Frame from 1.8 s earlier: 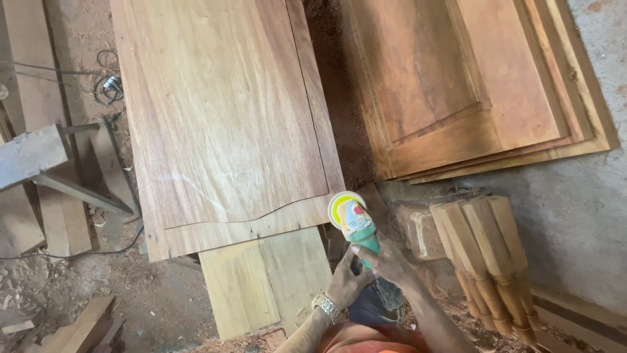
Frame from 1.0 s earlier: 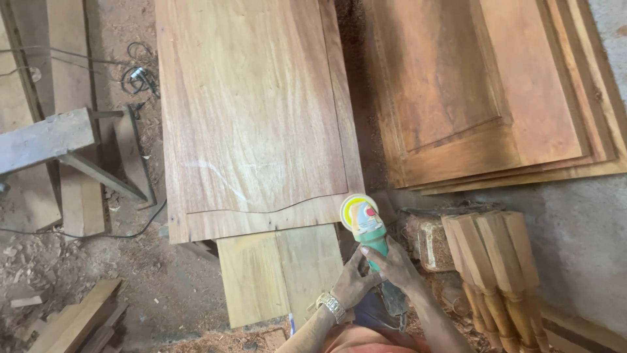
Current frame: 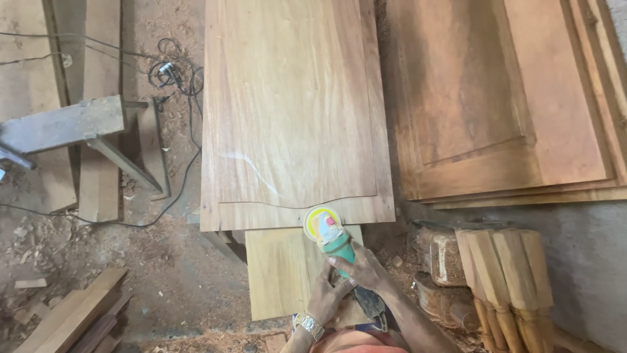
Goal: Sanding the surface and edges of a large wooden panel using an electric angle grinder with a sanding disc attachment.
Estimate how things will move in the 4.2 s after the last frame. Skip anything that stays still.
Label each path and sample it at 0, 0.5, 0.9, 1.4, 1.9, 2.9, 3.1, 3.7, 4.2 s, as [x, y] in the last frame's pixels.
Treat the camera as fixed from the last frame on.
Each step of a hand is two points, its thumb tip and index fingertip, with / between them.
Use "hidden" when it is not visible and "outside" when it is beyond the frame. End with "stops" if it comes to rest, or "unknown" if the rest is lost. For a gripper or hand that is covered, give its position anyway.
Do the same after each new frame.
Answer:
green angle grinder with sanding disc: [336, 245] [376, 239] [413, 237] [462, 242] [440, 265] [498, 246] [515, 227] [552, 175] [514, 176]
black power cord: [157, 220] [157, 220] [157, 220] [401, 319] outside outside [275, 296] [337, 256] [331, 254]
left hand: [354, 280]/[344, 258] [393, 276]/[383, 255] [428, 279]/[409, 251] [388, 346]/[379, 327] outside outside outside [416, 310]/[408, 294] [419, 309]/[415, 298]
right hand: [331, 259]/[334, 234] [373, 252]/[371, 238] [411, 251]/[405, 241] [460, 242]/[451, 237] [438, 266]/[425, 255] [495, 250]/[480, 241] [508, 229]/[498, 219] [543, 188]/[539, 179] [509, 192]/[503, 184]

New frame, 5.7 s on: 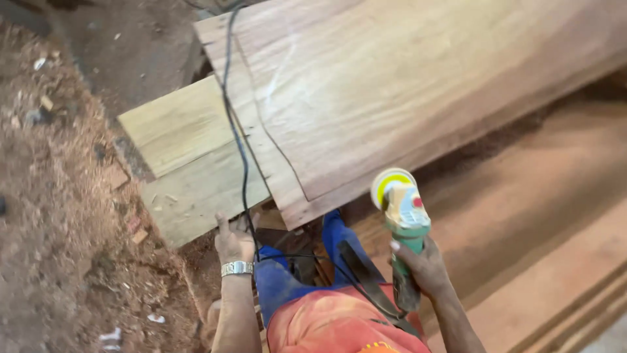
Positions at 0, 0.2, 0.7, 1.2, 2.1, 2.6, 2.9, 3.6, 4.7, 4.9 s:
green angle grinder with sanding disc: [408, 233] [394, 229] [396, 236] [375, 250] [344, 256] [347, 252] [357, 247] [383, 236] [363, 243] [372, 238]
left hand: [214, 214]/[226, 206] [214, 216]/[225, 211] [211, 215]/[222, 208] [315, 273]/[311, 262] [369, 288]/[343, 260] [371, 283]/[353, 260] [379, 278]/[365, 258] [399, 271]/[380, 242] [387, 275]/[370, 252] [395, 271]/[379, 248]
right hand: [395, 244]/[397, 236] [388, 240]/[388, 236] [397, 257]/[389, 237] [377, 270]/[369, 248] [342, 276]/[342, 256] [345, 271]/[345, 252] [355, 265]/[355, 246] [378, 251]/[376, 237] [362, 261]/[358, 244] [372, 255]/[366, 238]

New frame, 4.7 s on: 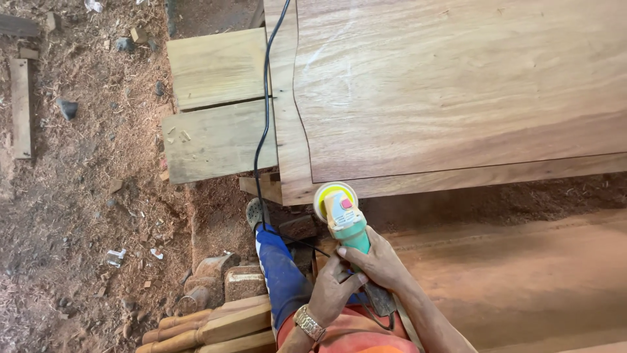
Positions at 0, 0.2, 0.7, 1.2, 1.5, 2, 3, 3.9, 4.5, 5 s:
green angle grinder with sanding disc: [351, 235] [363, 234] [402, 232] [437, 230] [429, 233] [337, 239] [332, 238] [396, 237] [444, 235] [427, 237]
left hand: [363, 276]/[356, 248] [374, 275]/[367, 248] [409, 272]/[402, 244] [440, 268]/[435, 240] [432, 277]/[420, 235] [355, 280]/[346, 255] [349, 277]/[340, 253] [407, 277]/[399, 248] [452, 274]/[442, 250] [438, 283]/[427, 246]
right hand: [341, 251]/[346, 234] [355, 249]/[357, 232] [392, 243]/[390, 231] [426, 238]/[425, 228] [419, 243]/[419, 233] [331, 256]/[337, 239] [325, 256]/[332, 241] [387, 249]/[390, 230] [432, 244]/[430, 235] [419, 250]/[418, 237]

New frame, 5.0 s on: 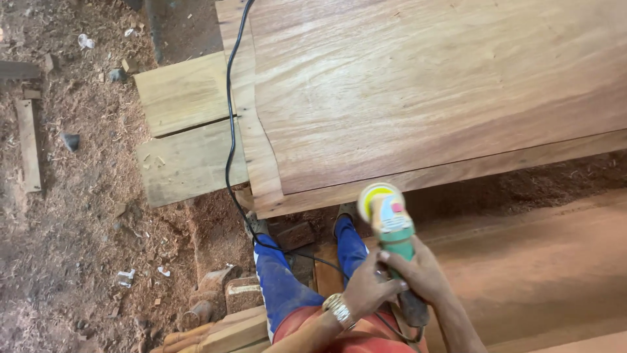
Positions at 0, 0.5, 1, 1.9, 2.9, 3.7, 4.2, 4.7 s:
green angle grinder with sanding disc: [396, 238] [316, 243] [306, 241] [365, 231] [454, 220] [432, 249] [491, 266] [555, 295]
black power cord: [233, 146] [233, 146] [233, 146] [233, 146] [233, 146] [237, 151] [302, 143] [304, 150]
left hand: [406, 284]/[396, 247] [337, 280]/[328, 260] [328, 278]/[318, 253] [379, 271]/[369, 238] [453, 260]/[443, 227] [253, 231]/[251, 221] [333, 217]/[310, 189] [329, 230]/[327, 190]
right hand: [388, 251]/[390, 238] [309, 262]/[315, 243] [299, 261]/[308, 244] [357, 248]/[360, 230] [441, 229]/[439, 225] [419, 259]/[422, 249] [475, 273]/[475, 267] [542, 298]/[537, 290]

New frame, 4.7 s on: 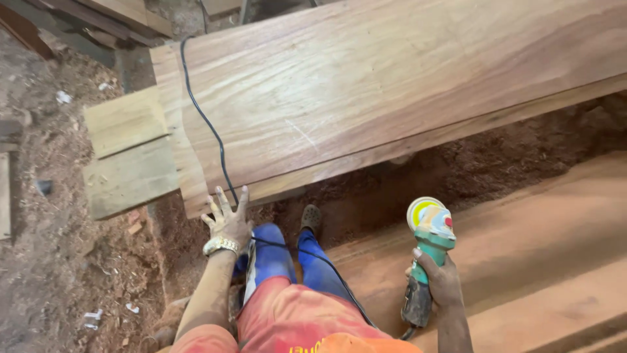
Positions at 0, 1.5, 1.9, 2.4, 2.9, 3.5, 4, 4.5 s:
green angle grinder with sanding disc: [430, 249] [379, 176] [350, 202] [316, 209] [315, 208] [341, 200] [369, 192] [394, 182]
left hand: [253, 225]/[246, 188] [267, 216]/[238, 197] [365, 253]/[347, 233] [350, 239]/[331, 222] [349, 234]/[330, 218] [374, 231]/[354, 219] [398, 223]/[378, 207] [422, 213]/[401, 195]
right hand: [417, 252]/[420, 249] [370, 188]/[373, 182] [348, 218]/[341, 198] [311, 223]/[318, 210] [311, 221]/[319, 209] [337, 214]/[340, 201] [363, 203]/[363, 193] [389, 194]/[388, 183]

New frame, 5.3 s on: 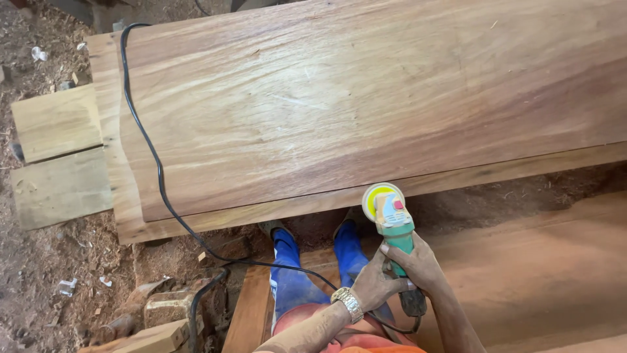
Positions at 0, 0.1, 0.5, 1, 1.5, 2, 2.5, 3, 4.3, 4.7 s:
green angle grinder with sanding disc: [397, 235] [403, 234] [429, 233] [415, 239] [290, 253] [272, 253] [283, 250] [311, 244] [398, 229] [425, 226]
left hand: [414, 287]/[400, 245] [420, 285]/[407, 243] [445, 286]/[428, 239] [428, 293]/[405, 239] [320, 295]/[299, 257] [300, 293]/[282, 256] [311, 291]/[295, 257] [336, 288]/[321, 249] [420, 280]/[402, 235] [447, 277]/[428, 229]
right hand: [386, 246]/[389, 234] [392, 245]/[395, 233] [418, 244]/[420, 232] [405, 252]/[410, 241] [284, 275]/[290, 258] [263, 274]/[274, 260] [275, 270]/[285, 254] [305, 264]/[315, 246] [389, 247]/[391, 232] [415, 241]/[416, 229]

